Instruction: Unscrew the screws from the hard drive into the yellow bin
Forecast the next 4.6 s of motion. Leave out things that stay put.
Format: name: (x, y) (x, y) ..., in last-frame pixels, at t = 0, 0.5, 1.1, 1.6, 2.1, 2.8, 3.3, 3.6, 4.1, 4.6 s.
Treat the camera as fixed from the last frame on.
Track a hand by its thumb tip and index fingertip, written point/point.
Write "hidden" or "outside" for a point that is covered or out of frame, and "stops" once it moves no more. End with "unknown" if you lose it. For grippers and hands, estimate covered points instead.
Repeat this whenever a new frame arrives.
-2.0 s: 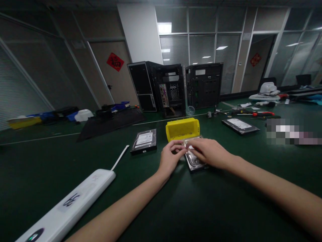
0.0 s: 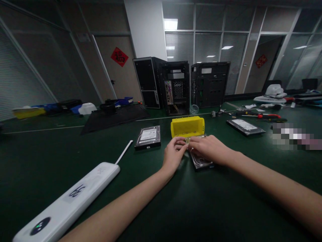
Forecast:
left hand: (188, 146)/(186, 140) (190, 147)/(187, 141) (189, 147)/(187, 140) (188, 146)/(186, 140) (186, 149)/(188, 145) (186, 153)/(190, 149) (186, 154)/(190, 149) (186, 153)/(190, 149) (186, 154)/(191, 149) (189, 152)/(191, 149)
right hand: (192, 149)/(191, 148) (194, 149)/(191, 147) (195, 150)/(190, 148) (194, 150)/(190, 148) (197, 146)/(191, 143) (190, 114)/(180, 103) (191, 114)/(180, 103) (190, 115)/(180, 105) (191, 116)/(180, 109) (189, 111)/(191, 107)

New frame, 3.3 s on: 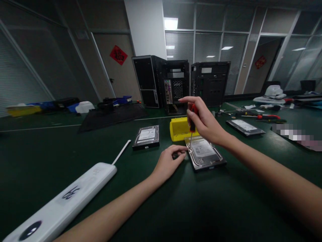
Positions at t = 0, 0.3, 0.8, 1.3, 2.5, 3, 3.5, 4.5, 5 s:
left hand: (185, 154)/(189, 150) (185, 154)/(190, 149) (185, 154)/(190, 149) (188, 153)/(190, 149) (194, 150)/(192, 151) stops
right hand: (191, 114)/(180, 102) (190, 115)/(180, 105) (191, 115)/(180, 108) (190, 111)/(191, 107) (179, 111)/(181, 107) (179, 113)/(180, 106) (179, 113)/(181, 107) (185, 107)/(184, 106) (186, 107)/(184, 106)

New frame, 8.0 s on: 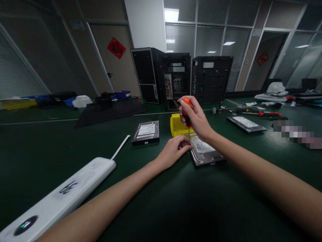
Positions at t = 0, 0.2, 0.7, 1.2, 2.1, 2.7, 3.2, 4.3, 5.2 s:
right hand: (183, 104)/(181, 103) (181, 105)/(178, 104) (182, 103)/(179, 102) (184, 101)/(181, 101) (190, 98)/(184, 100) (190, 99)/(184, 100) (191, 100)/(185, 100) (186, 101)/(187, 102) (185, 102)/(185, 102)

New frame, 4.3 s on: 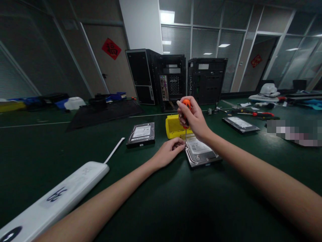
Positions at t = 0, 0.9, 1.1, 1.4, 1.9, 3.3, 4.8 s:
right hand: (180, 104)/(181, 105) (179, 105)/(179, 104) (182, 103)/(178, 104) (182, 103)/(180, 104) (178, 105)/(181, 105) (187, 100)/(182, 104) (189, 98)/(178, 104)

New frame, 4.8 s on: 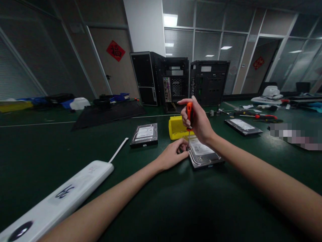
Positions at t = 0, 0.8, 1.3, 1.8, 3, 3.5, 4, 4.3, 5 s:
right hand: (193, 100)/(182, 105) (193, 98)/(183, 106) (189, 101)/(187, 107) (192, 98)/(185, 106) (186, 101)/(184, 106) (191, 99)/(179, 105) (183, 105)/(185, 105) (190, 99)/(181, 107) (189, 98)/(179, 104)

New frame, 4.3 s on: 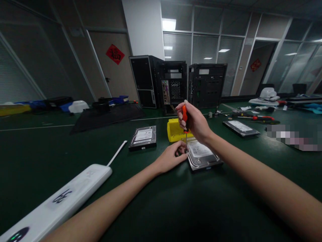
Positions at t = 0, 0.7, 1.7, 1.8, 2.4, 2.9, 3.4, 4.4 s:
right hand: (187, 103)/(179, 110) (186, 102)/(177, 108) (176, 118)/(178, 119) (176, 121)/(179, 122) (177, 119)/(180, 121) (179, 109)/(179, 118) (176, 115)/(180, 122) (174, 116)/(179, 118)

